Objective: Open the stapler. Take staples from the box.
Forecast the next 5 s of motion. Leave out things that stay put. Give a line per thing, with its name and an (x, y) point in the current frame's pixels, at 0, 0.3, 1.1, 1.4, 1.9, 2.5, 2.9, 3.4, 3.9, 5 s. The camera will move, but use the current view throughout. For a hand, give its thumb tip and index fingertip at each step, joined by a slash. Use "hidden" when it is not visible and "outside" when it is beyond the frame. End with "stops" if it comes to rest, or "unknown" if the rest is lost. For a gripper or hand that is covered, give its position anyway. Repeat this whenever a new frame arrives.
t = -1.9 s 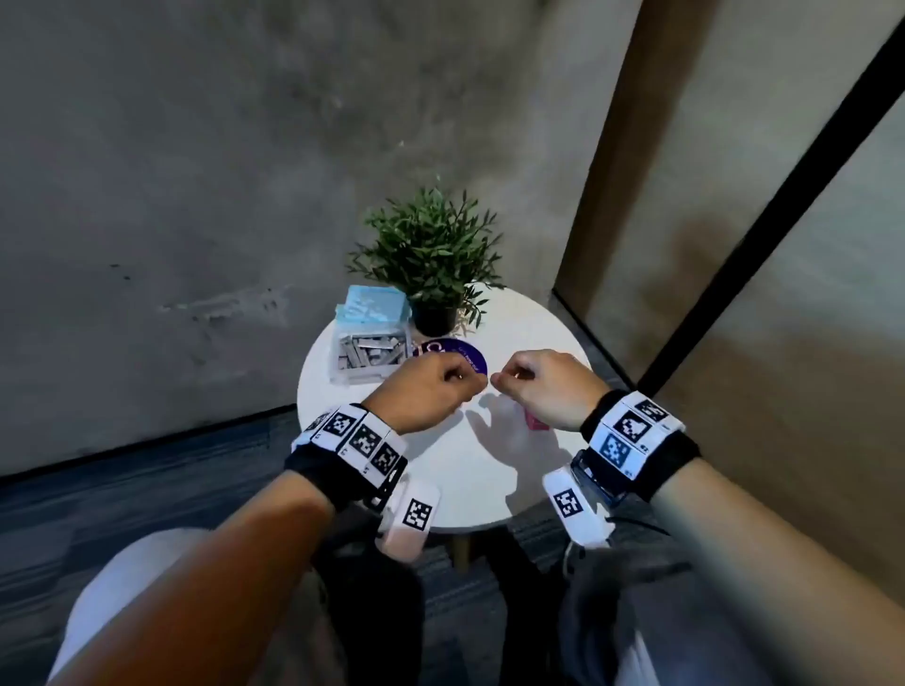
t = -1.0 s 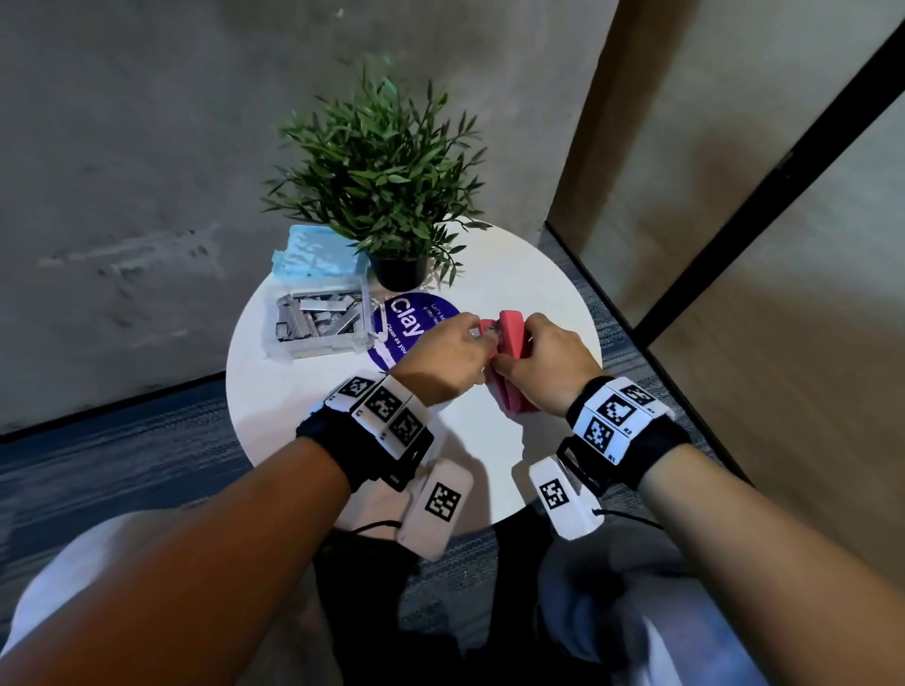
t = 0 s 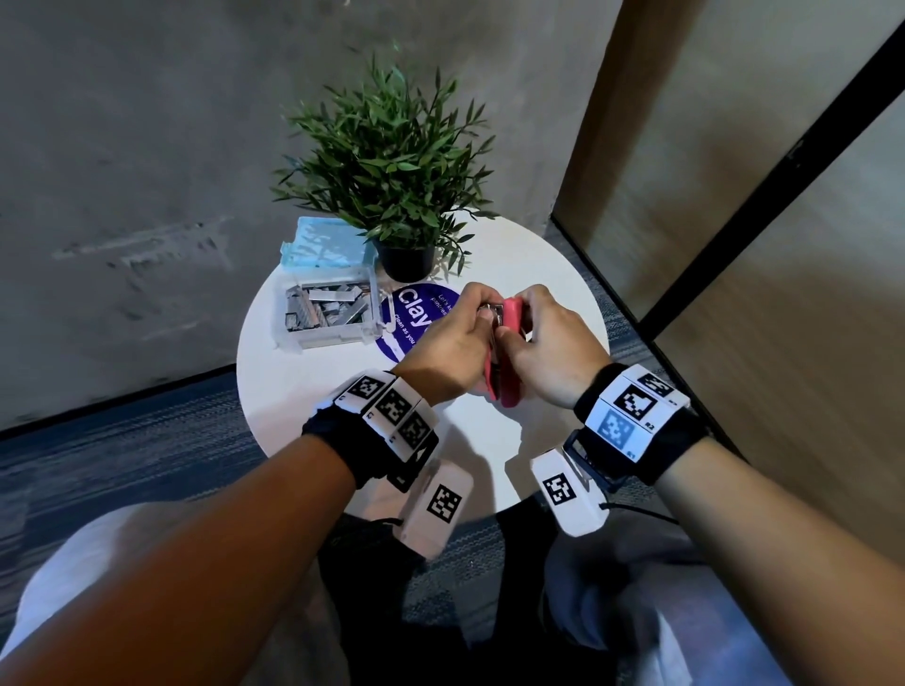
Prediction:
red stapler: (506, 352) (505, 353) (514, 362) (520, 361) (504, 345) (463, 338) (415, 362) (393, 378) (379, 381) (411, 358)
left hand: (489, 308)/(507, 306) (487, 305)/(504, 310) (483, 288)/(481, 303) (471, 285)/(472, 297) (442, 269)/(451, 280) (412, 316)/(437, 326) (366, 331)/(387, 334) (348, 355)/(365, 357) (347, 355)/(357, 364) (328, 336)/(356, 336)
right hand: (497, 325)/(511, 312) (499, 324)/(511, 313) (529, 322)/(546, 314) (555, 331)/(570, 323) (556, 390)/(539, 366) (483, 349)/(459, 327) (419, 346)/(406, 326) (337, 301)/(334, 298) (309, 301)/(319, 298) (460, 357)/(433, 357)

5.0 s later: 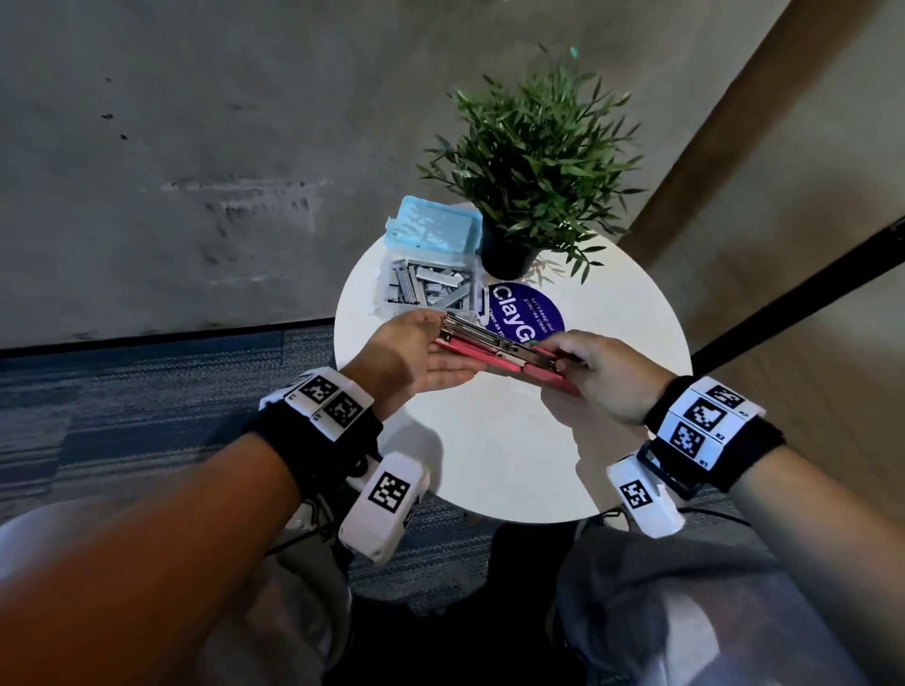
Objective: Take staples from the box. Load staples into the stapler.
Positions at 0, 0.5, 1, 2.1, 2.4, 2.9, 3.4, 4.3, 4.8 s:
red stapler: (509, 355) (514, 365) (542, 385) (544, 394) (554, 395) (533, 385) (541, 385) stops
silver staple strip: hidden hidden hidden (457, 267) (470, 269) (493, 273) (504, 313) (499, 323) (503, 329)
left hand: (436, 318)/(459, 323) (453, 324)/(473, 329) (462, 336)/(477, 335) (473, 339)/(489, 345) (468, 339)/(482, 340) (468, 337)/(485, 342) (485, 332)/(498, 335) stops
right hand: (558, 363)/(529, 357) (467, 275)/(461, 280) (442, 267)/(436, 270) (469, 278)/(474, 272) (442, 271)/(443, 262) (494, 291)/(486, 266) (501, 303)/(489, 291) (496, 311)/(490, 308) (497, 315)/(487, 289)

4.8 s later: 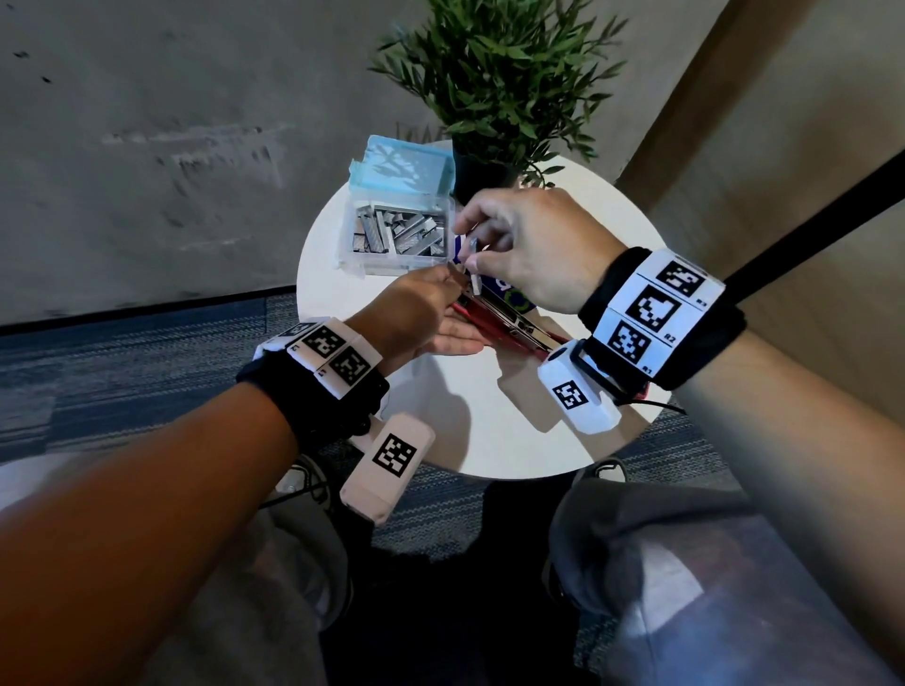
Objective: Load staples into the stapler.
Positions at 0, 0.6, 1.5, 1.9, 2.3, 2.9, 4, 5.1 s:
red stapler: (520, 328) (521, 328) (519, 328) (518, 329) (519, 329) (516, 325) (494, 294) (527, 307)
silver staple strip: (474, 273) (475, 276) (470, 276) (469, 278) (467, 274) (464, 266) (480, 209) (523, 240)
left hand: (457, 282)/(480, 286) (455, 284)/(476, 286) (455, 281)/(475, 286) (453, 280)/(473, 286) (451, 279)/(468, 284) (455, 283)/(473, 285) (451, 231)/(461, 262) (458, 223)/(477, 246)
right hand: (466, 258)/(453, 229) (464, 259)/(452, 238) (466, 257)/(450, 240) (463, 263)/(450, 244) (465, 275)/(456, 265) (470, 264)/(463, 256) (503, 204)/(506, 213) (517, 246)/(516, 232)

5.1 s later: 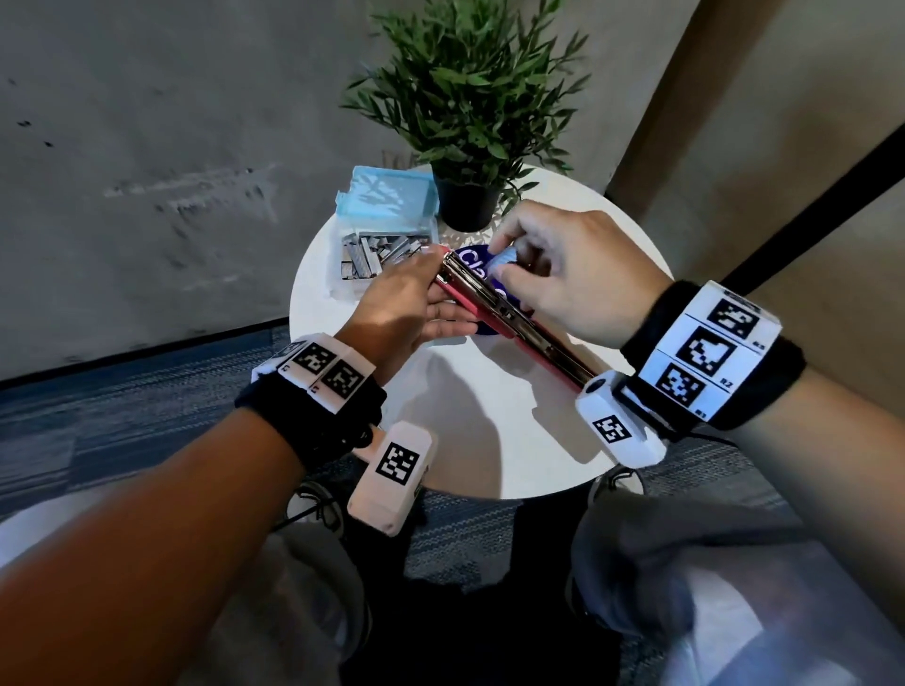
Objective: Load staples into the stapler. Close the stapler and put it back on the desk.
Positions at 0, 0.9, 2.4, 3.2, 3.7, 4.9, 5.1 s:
red stapler: (516, 322) (515, 331) (511, 336) (505, 330) (503, 327) (491, 296) (500, 296)
silver staple strip: (501, 259) (465, 256) (465, 271) hidden hidden hidden hidden
left hand: (440, 246)/(462, 266) (457, 263)/(479, 288) (456, 263)/(472, 291) (448, 249)/(459, 279) (479, 251)/(481, 278) (437, 235)/(431, 245) (459, 246)/(443, 243)
right hand: (495, 265)/(494, 251) (455, 256)/(459, 247) (458, 276)/(457, 266) (469, 278)/(467, 263) (476, 274)/(476, 254) (538, 339)/(533, 309) (549, 333)/(544, 310)

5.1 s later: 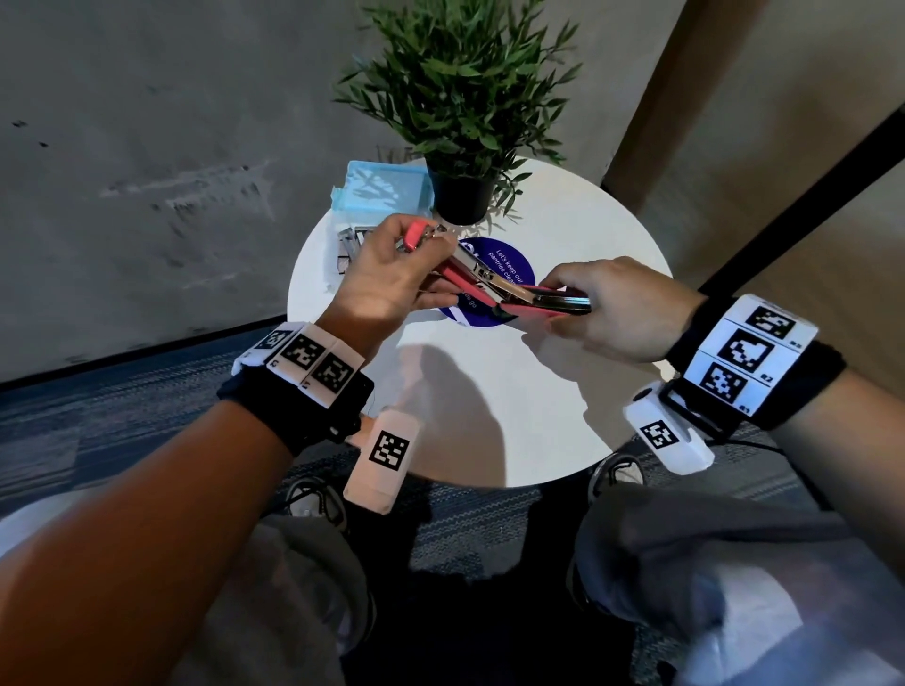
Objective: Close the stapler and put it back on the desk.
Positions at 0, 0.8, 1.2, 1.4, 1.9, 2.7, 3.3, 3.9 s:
red stapler: (495, 287) (521, 290) (516, 278) (523, 279) (541, 290) (528, 289) (606, 282) (607, 281)
left hand: (453, 238)/(437, 235) (508, 293)/(489, 277) (500, 290)/(495, 266) (501, 284)/(500, 261) (508, 258)/(507, 264) (502, 264)/(494, 253) (517, 308)/(513, 292) (509, 310)/(508, 296)
right hand: (544, 323)/(539, 301) (510, 304)/(526, 232) (506, 283)/(515, 268) (513, 279)/(515, 271) (529, 261)/(518, 275) (513, 297)/(513, 288) (588, 272)/(616, 290) (592, 279)/(614, 291)

